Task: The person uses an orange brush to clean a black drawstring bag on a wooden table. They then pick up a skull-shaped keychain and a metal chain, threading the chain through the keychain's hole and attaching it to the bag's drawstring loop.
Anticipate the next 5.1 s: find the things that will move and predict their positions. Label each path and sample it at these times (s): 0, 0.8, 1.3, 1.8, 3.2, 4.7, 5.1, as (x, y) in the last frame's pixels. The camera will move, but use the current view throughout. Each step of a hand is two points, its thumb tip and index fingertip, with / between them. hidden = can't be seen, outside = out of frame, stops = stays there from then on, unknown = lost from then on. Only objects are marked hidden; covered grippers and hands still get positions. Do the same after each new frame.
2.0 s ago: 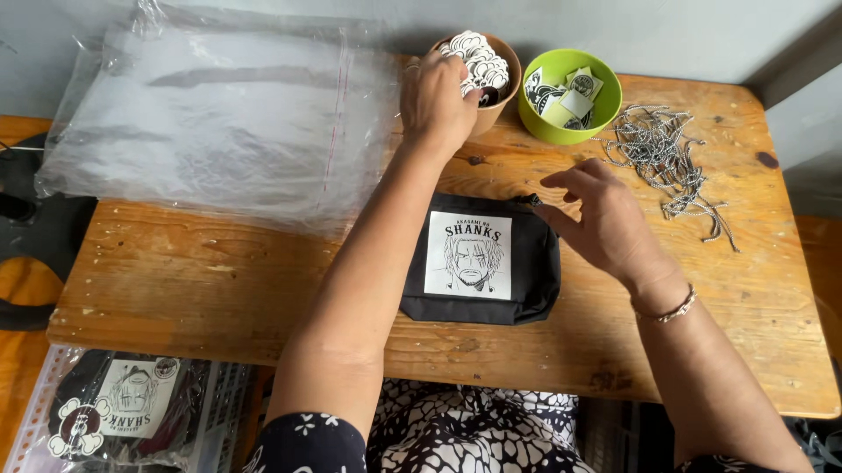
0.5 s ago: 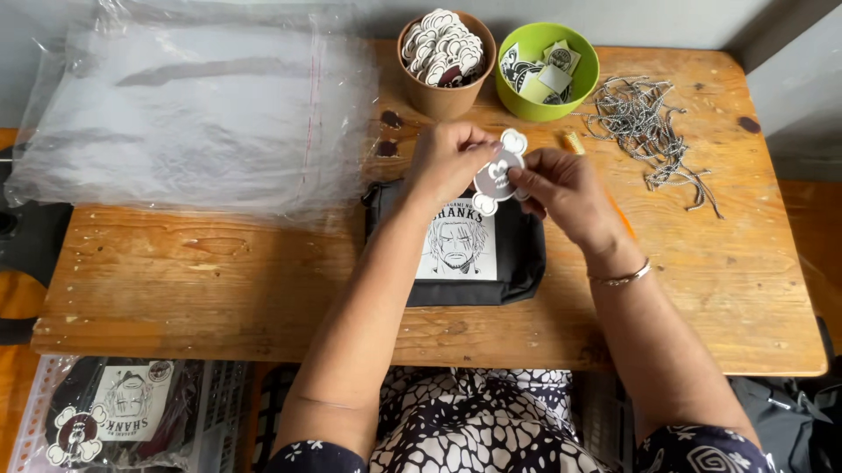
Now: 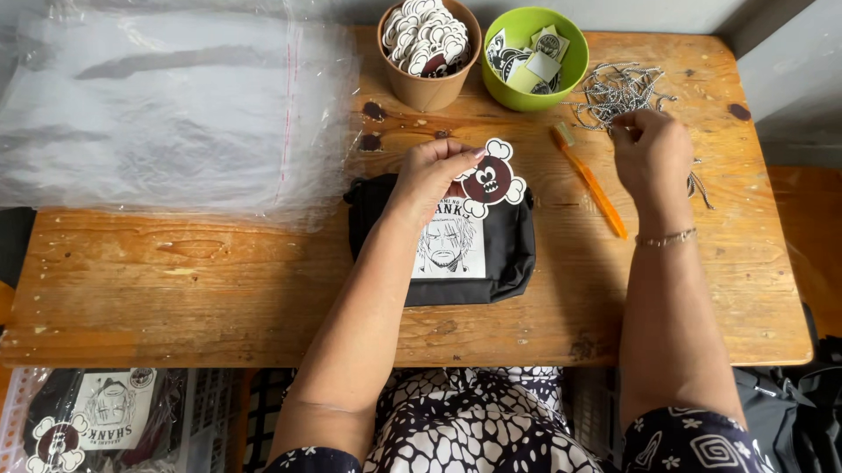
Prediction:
skull and crossbones keychain tag: (491, 179) (484, 176) (486, 190) (485, 178) (474, 173) hidden (491, 173)
metal ball chain: hidden hidden (599, 137) hidden (552, 175) (504, 166) (504, 166)
left hand: (482, 153)/(478, 152) (479, 152)/(474, 156) (482, 164)/(480, 162) (477, 150)/(477, 151) (478, 151)/(469, 152) (488, 165)/(502, 158) (494, 168)/(509, 146)
right hand: (612, 131)/(615, 123) (641, 121)/(652, 127) (608, 124)/(606, 128) (519, 206)/(517, 209) (579, 124)/(579, 131) (504, 164)/(512, 166) (502, 163)/(513, 166)

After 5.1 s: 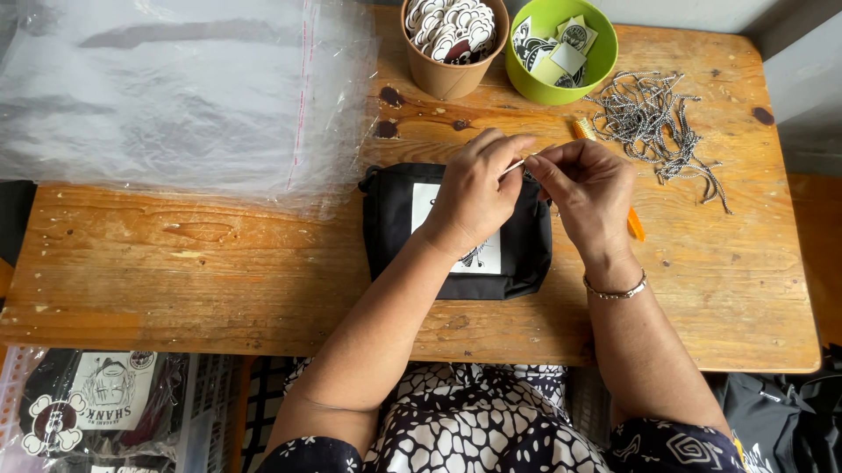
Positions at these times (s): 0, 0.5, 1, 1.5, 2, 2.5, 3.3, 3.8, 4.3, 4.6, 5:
skull and crossbones keychain tag: (516, 167) (522, 171) (526, 173) (531, 170) (531, 169) (532, 169) (528, 163) (524, 170) (528, 201) (516, 193) (505, 195)
metal ball chain: (529, 160) (546, 195) (554, 206) (551, 199) (553, 195) (552, 194) (536, 157) (533, 158) (557, 208) (525, 164) (495, 213)
left hand: (519, 162)/(537, 141) (524, 171)/(536, 135) (535, 175)/(539, 146) (525, 167)/(538, 145) (522, 164)/(534, 143) (519, 160)/(531, 143) (521, 162)/(535, 153) (525, 168)/(536, 140) (538, 168)/(539, 173) (503, 143)/(509, 154) (487, 137)/(482, 144)
right hand: (527, 158)/(538, 161) (529, 157)/(537, 153) (533, 153)/(535, 157) (539, 164)/(544, 158) (547, 161)/(546, 156) (547, 154)/(546, 153) (534, 156)/(539, 161) (534, 161)/(547, 144) (534, 173)/(537, 168) (532, 178)/(537, 170) (507, 235)/(501, 231)

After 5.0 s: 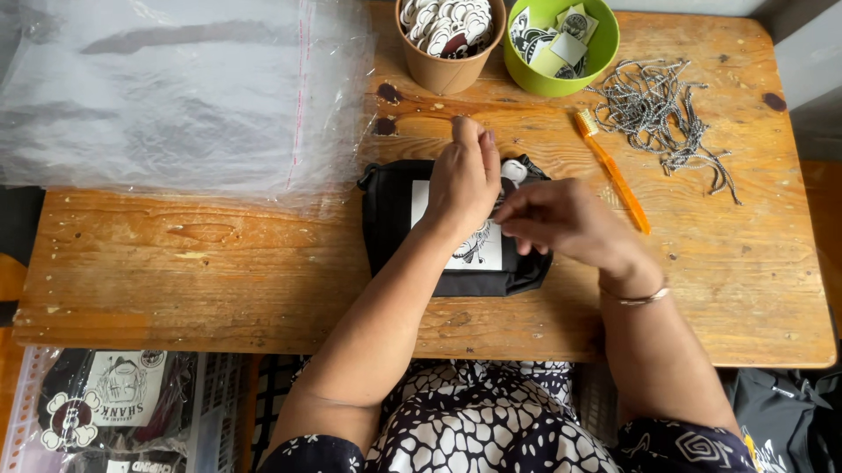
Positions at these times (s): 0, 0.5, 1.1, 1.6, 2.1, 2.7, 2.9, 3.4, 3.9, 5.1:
skull and crossbones keychain tag: (507, 192) (502, 213) (505, 225) (502, 231) (512, 238) (541, 260) (537, 253) (529, 255) stops
metal ball chain: (496, 210) (578, 162) (559, 164) (513, 166) (521, 185) (519, 210) (515, 203) (506, 191) (509, 183) (506, 182)
left hand: (488, 133)/(483, 141) (507, 149)/(490, 158) (505, 154)/(500, 162) (506, 146)/(502, 151) (523, 150)/(512, 157) (507, 189)/(504, 165) (503, 189)/(503, 165) (511, 155)/(517, 163) (503, 158)/(493, 177) (493, 165)/(493, 172)
right hand: (508, 232)/(503, 228) (620, 180)/(591, 150) (586, 147)/(585, 138) (519, 166)/(507, 155) (521, 178)/(521, 176) (518, 199)/(512, 202) (505, 182)/(505, 185) (507, 190)/(504, 196) stops

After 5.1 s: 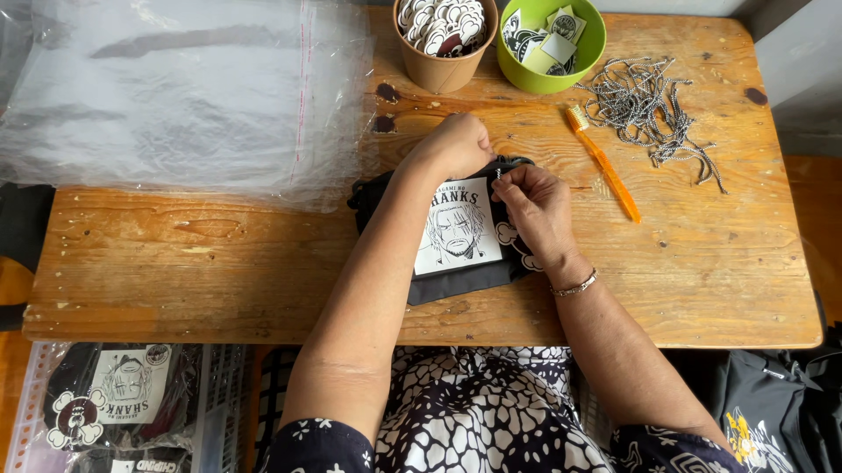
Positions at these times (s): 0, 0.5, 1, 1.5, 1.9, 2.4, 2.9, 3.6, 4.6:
skull and crossbones keychain tag: (520, 243) (523, 243) (524, 240) (526, 238) (530, 230) (529, 229) (528, 228) (525, 226) (519, 225)
metal ball chain: (499, 175) (501, 163) (494, 158) (491, 156) (492, 154) hidden hidden hidden hidden
right hand: (500, 182)/(498, 187) (501, 171)/(499, 174) (499, 159)/(497, 167) (499, 159)/(499, 161) (502, 160)/(501, 161) (499, 160)/(499, 156) (499, 161)/(500, 155) (496, 155)/(497, 154) (482, 151)/(487, 149)

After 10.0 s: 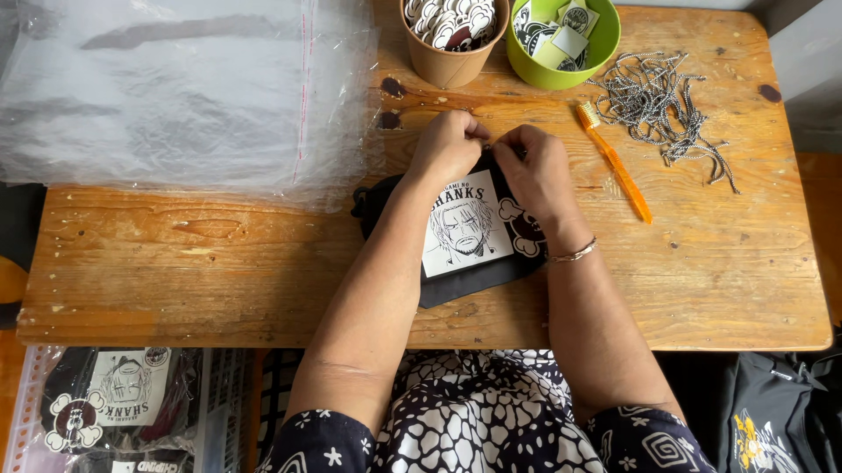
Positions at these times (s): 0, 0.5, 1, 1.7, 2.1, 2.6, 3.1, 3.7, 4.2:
right hand: (499, 148)/(497, 146) (501, 143)/(502, 141) (497, 139)/(498, 139) (494, 142)/(496, 148) (493, 142)/(495, 147) (487, 139)/(493, 142) stops

